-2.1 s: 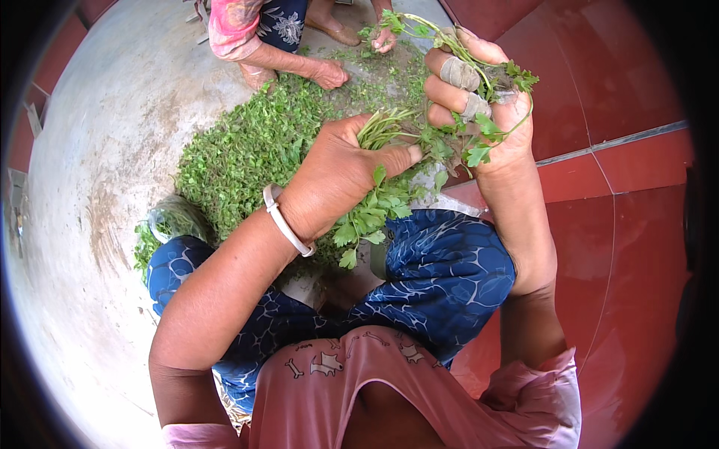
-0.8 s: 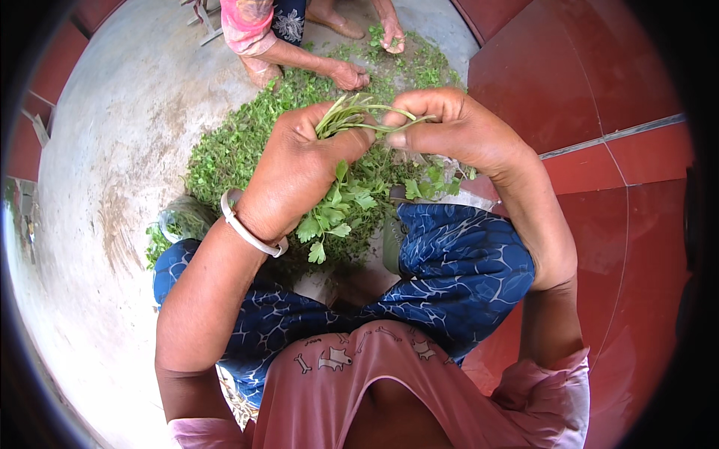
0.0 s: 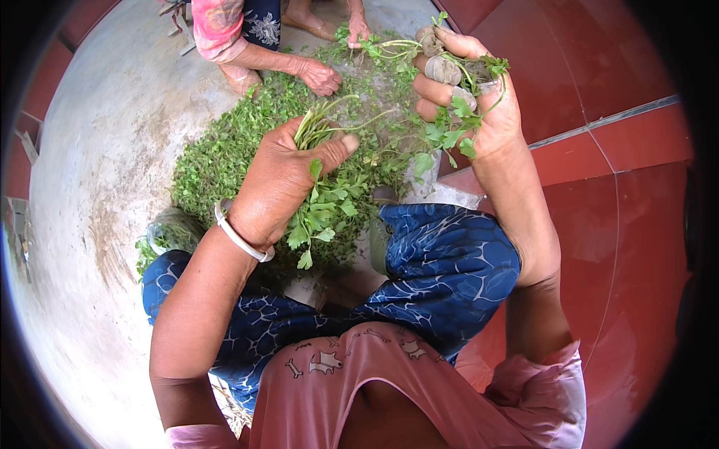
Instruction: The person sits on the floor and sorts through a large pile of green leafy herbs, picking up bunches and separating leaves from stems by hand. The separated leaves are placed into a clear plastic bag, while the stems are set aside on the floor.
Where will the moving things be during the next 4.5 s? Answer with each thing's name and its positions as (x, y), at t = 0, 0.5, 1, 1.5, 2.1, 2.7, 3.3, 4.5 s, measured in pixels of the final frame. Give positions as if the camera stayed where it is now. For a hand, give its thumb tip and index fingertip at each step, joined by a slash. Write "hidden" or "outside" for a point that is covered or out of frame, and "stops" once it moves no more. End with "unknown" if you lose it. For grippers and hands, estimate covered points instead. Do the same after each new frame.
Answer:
bunch of green herbs with aligned stems: (318, 180) (361, 168) (349, 154) (286, 148) (254, 143) (265, 156) (315, 162) (273, 156)
tangled handful of herb sprigs: (458, 92) (432, 70) (408, 71) (374, 127) (397, 130) (407, 135) (399, 144) (422, 115)
left hand: (357, 137)/(350, 131) (395, 140)/(400, 122) (376, 122)/(375, 112) (304, 102)/(304, 88) (276, 86)/(278, 80) (291, 100)/(291, 92) (338, 141)/(339, 117) (280, 98)/(292, 92)
right hand: (455, 34)/(440, 48) (426, 12)/(410, 26) (415, 18)/(402, 29) (356, 101)/(343, 87) (380, 111)/(370, 99) (385, 114)/(380, 102) (372, 116)/(363, 105) (406, 73)/(392, 67)

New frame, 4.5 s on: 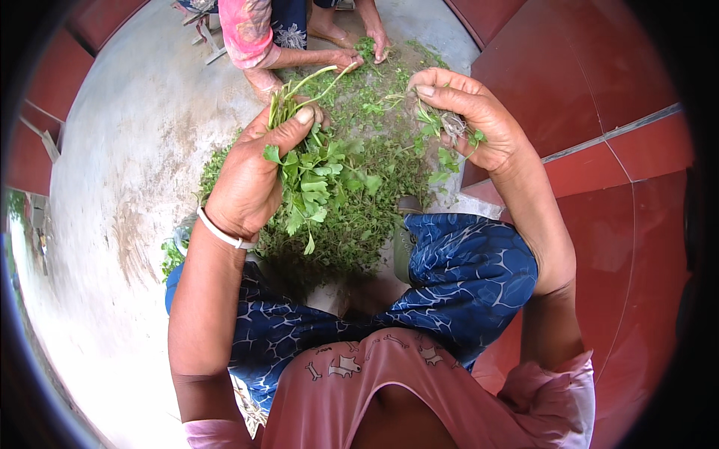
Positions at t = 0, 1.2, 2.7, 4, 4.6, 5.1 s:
bunch of green herbs with aligned stems: (301, 166) (344, 176) (365, 169) (361, 173) (335, 177) (380, 182)
tangled handful of herb sprigs: (440, 128) (451, 99) (442, 86) (411, 134) (424, 115) (396, 102)
left hand: (308, 112)/(318, 106) (374, 131)/(375, 120) (393, 128)/(387, 121) (372, 145)/(371, 135) (345, 119)/(350, 121) (407, 144)/(401, 132)
right hand: (425, 88)/(411, 82) (446, 52)/(433, 45) (454, 39)/(435, 40) (377, 108)/(375, 99) (408, 66)/(405, 63) (389, 64)/(380, 62)

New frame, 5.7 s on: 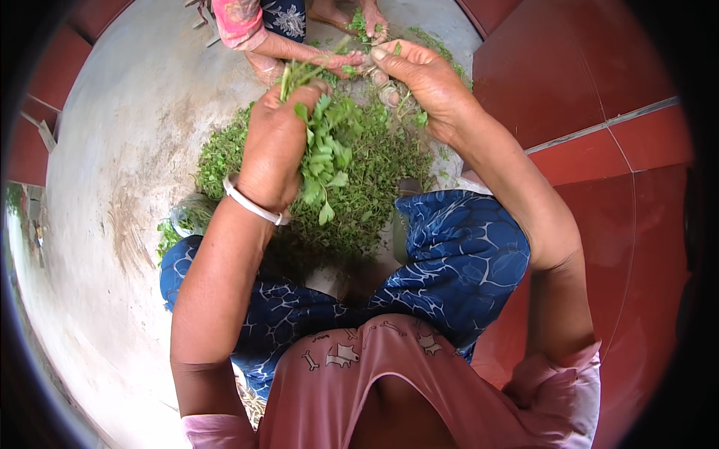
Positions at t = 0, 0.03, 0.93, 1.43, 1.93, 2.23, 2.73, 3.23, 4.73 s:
bunch of green herbs with aligned stems: (319, 137) (311, 133) (248, 169) (244, 174) (248, 192) (264, 202) (268, 202) (263, 205) (260, 183)
green herb sprig: hidden hidden hidden hidden (325, 148) (300, 138) (292, 174) (293, 180) hidden
left hand: (322, 90)/(337, 84) (313, 84)/(332, 77) (222, 102)/(248, 98) (220, 125)/(239, 124) (253, 146)/(255, 145) (275, 159)/(278, 160) (264, 154)/(274, 157) (271, 154)/(279, 158) (243, 133)/(257, 132)
right hand: (376, 57)/(369, 66) (378, 59)/(372, 68) (378, 202)/(371, 195) (349, 193)/(351, 192) (330, 159)/(325, 162) (312, 147)/(305, 149) (295, 197)/(290, 190) (308, 151)/(297, 154) (350, 205)/(353, 199)

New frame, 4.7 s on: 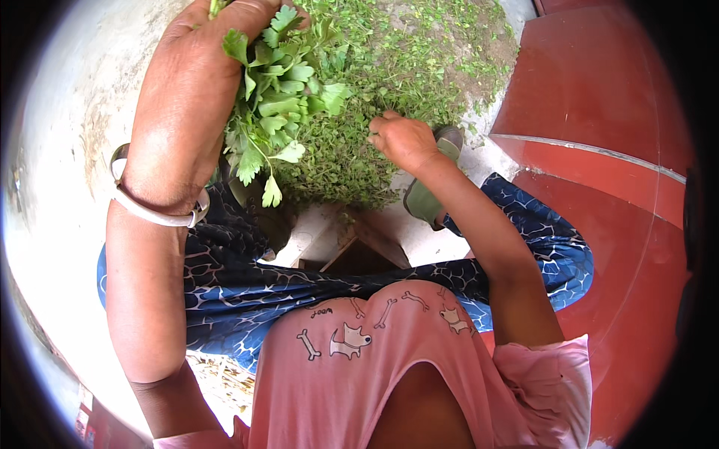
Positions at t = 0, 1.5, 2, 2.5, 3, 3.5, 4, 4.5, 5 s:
bunch of green herbs with aligned stems: (275, 92) (307, 142) (316, 127) (271, 91) (283, 99) (297, 123) (295, 125) (301, 132) (303, 134)
green herb sprig: hidden hidden hidden hidden (393, 89) (389, 29) (340, 71) (348, 103) (349, 104)
left hand: outside/(289, 4) (340, 105)/(327, 100) (337, 78)/(331, 75) (260, 5)/(277, 11) (290, 16)/(300, 19) (319, 58)/(319, 55) (300, 58)/(308, 56) (313, 66)/(319, 69) (321, 73)/(329, 76)
right hand: (377, 141)/(381, 135) (354, 85)/(349, 83) (376, 64)/(367, 61) (394, 124)/(401, 126) (390, 104)/(390, 103) (385, 54)/(388, 54) (321, 89)/(324, 71) (325, 82)/(324, 68) (330, 78)/(335, 73)

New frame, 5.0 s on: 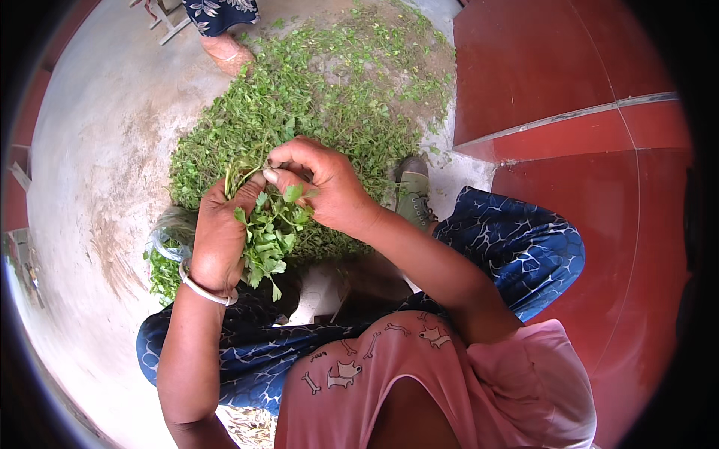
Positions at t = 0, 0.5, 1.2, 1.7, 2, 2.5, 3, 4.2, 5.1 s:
bunch of green herbs with aligned stems: (263, 227) (258, 224) (254, 214) (253, 211) (254, 212) (273, 211) (279, 207) (251, 207) (295, 232)
green herb sprig: (292, 191) (296, 176) hidden hidden hidden hidden hidden hidden hidden
green herb sprig: hidden hidden hidden (374, 132) (369, 130) (321, 146) (302, 154) (333, 142) (368, 145)
left hand: (260, 176)/(269, 173) (255, 176)/(260, 170) (236, 162)/(243, 159) (240, 152)/(245, 149) (250, 151)/(252, 145) (288, 165)/(283, 156) (290, 174)/(285, 165) (245, 153)/(248, 146) (307, 182)/(312, 182)
right hand: (270, 175)/(273, 169) (278, 174)/(281, 173) (374, 152)/(378, 145) (380, 133)/(380, 132) (382, 120)/(380, 120) (331, 154)/(336, 154) (313, 176)/(319, 170) (351, 130)/(349, 128) (370, 128)/(362, 135)

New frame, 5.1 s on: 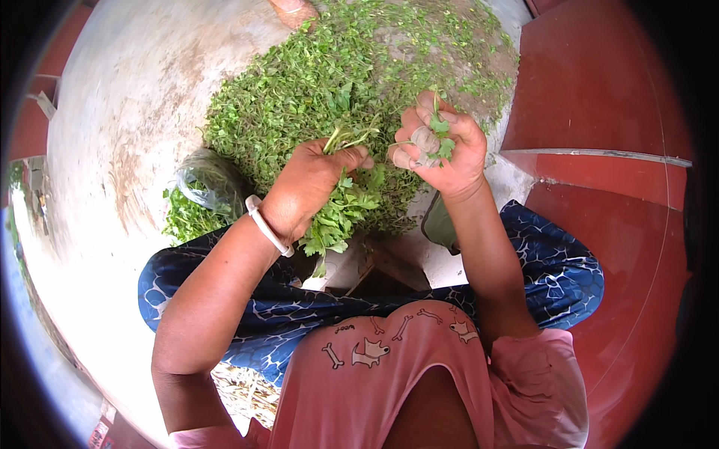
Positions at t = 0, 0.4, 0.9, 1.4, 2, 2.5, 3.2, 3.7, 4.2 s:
bunch of green herbs with aligned stems: (340, 200) (340, 202) (320, 172) (321, 192) (291, 169) (302, 172) (293, 154) (281, 166) (286, 172)
green herb sprig: (440, 130) (395, 177) hidden hidden hidden hidden hidden hidden hidden
left hand: (365, 151)/(369, 153) (360, 156)/(367, 155) (338, 119)/(341, 119) (354, 148)/(358, 144) (311, 112)/(310, 114) (321, 123)/(321, 121) (304, 93)/(307, 89) (290, 105)/(293, 95) (292, 113)/(295, 108)
right hand: (446, 113)/(437, 118) (404, 159)/(387, 164) (380, 163)/(373, 162) (366, 151)/(349, 131) (361, 159)/(362, 145) (414, 137)/(418, 126) (436, 115)/(442, 102) (425, 134)/(430, 130) (425, 116)/(425, 120)

